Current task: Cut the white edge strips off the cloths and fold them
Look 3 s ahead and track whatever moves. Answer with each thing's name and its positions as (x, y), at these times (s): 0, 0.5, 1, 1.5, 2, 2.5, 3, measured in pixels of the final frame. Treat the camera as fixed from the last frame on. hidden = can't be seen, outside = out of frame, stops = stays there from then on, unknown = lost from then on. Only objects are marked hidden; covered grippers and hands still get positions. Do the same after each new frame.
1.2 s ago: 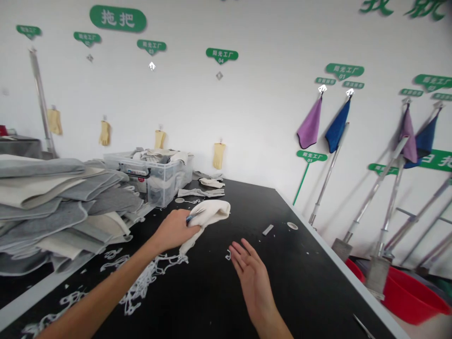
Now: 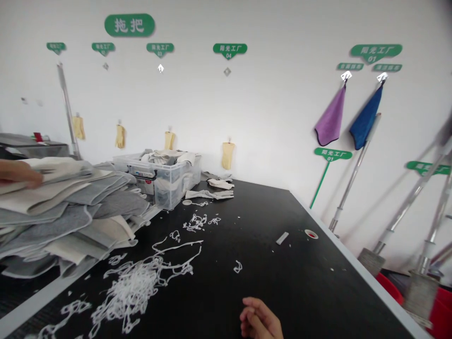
small thread snips: hidden (144, 154) (211, 272) (212, 297) (210, 289) (206, 284) (206, 282)

